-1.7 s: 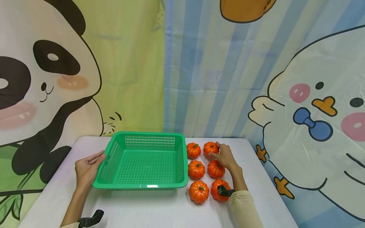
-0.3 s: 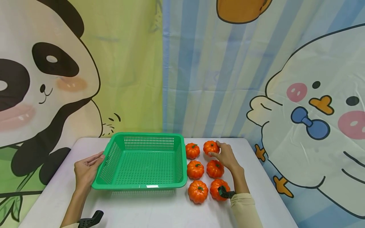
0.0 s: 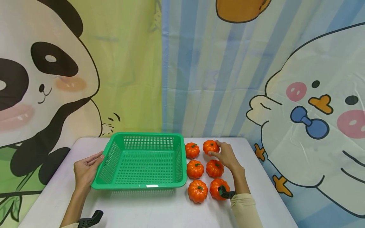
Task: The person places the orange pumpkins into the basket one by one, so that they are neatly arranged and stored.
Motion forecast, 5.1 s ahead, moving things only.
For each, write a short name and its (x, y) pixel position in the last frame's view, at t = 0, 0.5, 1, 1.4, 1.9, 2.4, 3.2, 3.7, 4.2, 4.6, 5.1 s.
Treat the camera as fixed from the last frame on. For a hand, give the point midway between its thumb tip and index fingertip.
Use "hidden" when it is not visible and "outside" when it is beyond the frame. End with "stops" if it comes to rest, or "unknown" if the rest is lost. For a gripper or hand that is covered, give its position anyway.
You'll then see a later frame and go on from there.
small orange pumpkin: (210, 148) (210, 148) (210, 147) (209, 147) (208, 146) (206, 147) (204, 146) (201, 147) (196, 147) (193, 149) (188, 149)
right hand: (210, 147) (211, 148) (210, 147) (209, 147) (208, 146) (207, 146) (205, 147) (201, 147) (197, 147) (194, 148) (189, 149)

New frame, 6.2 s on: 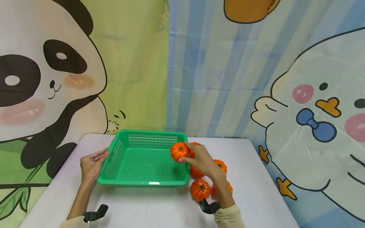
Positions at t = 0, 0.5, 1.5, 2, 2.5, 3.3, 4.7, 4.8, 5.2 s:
small orange pumpkin: (180, 152) (172, 155) (156, 161) (149, 164) (142, 166) (133, 168) (127, 172) stops
right hand: (180, 152) (171, 155) (154, 160) (147, 163) (140, 165) (130, 168) (126, 177) stops

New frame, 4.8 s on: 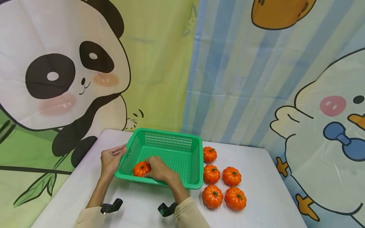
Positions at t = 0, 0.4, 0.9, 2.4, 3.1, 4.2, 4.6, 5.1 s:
right hand: (141, 174) (140, 174) (141, 174) (164, 153) (182, 149) (209, 146) (211, 149) (211, 151)

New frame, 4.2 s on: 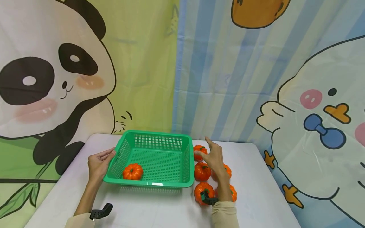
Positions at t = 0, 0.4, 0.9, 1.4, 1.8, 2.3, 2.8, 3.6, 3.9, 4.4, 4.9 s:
right hand: (199, 145) (201, 147) (201, 150) (201, 150) (200, 151) (200, 152) (200, 152) (200, 151) stops

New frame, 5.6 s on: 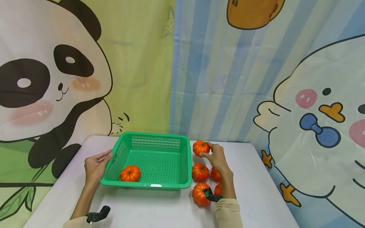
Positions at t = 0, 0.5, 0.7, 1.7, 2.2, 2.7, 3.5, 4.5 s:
small orange pumpkin: (201, 149) (202, 148) (202, 147) (203, 145) (202, 144) (198, 143) (184, 146) (171, 151)
right hand: (200, 149) (201, 148) (201, 149) (202, 146) (201, 146) (196, 145) (184, 145) (170, 150)

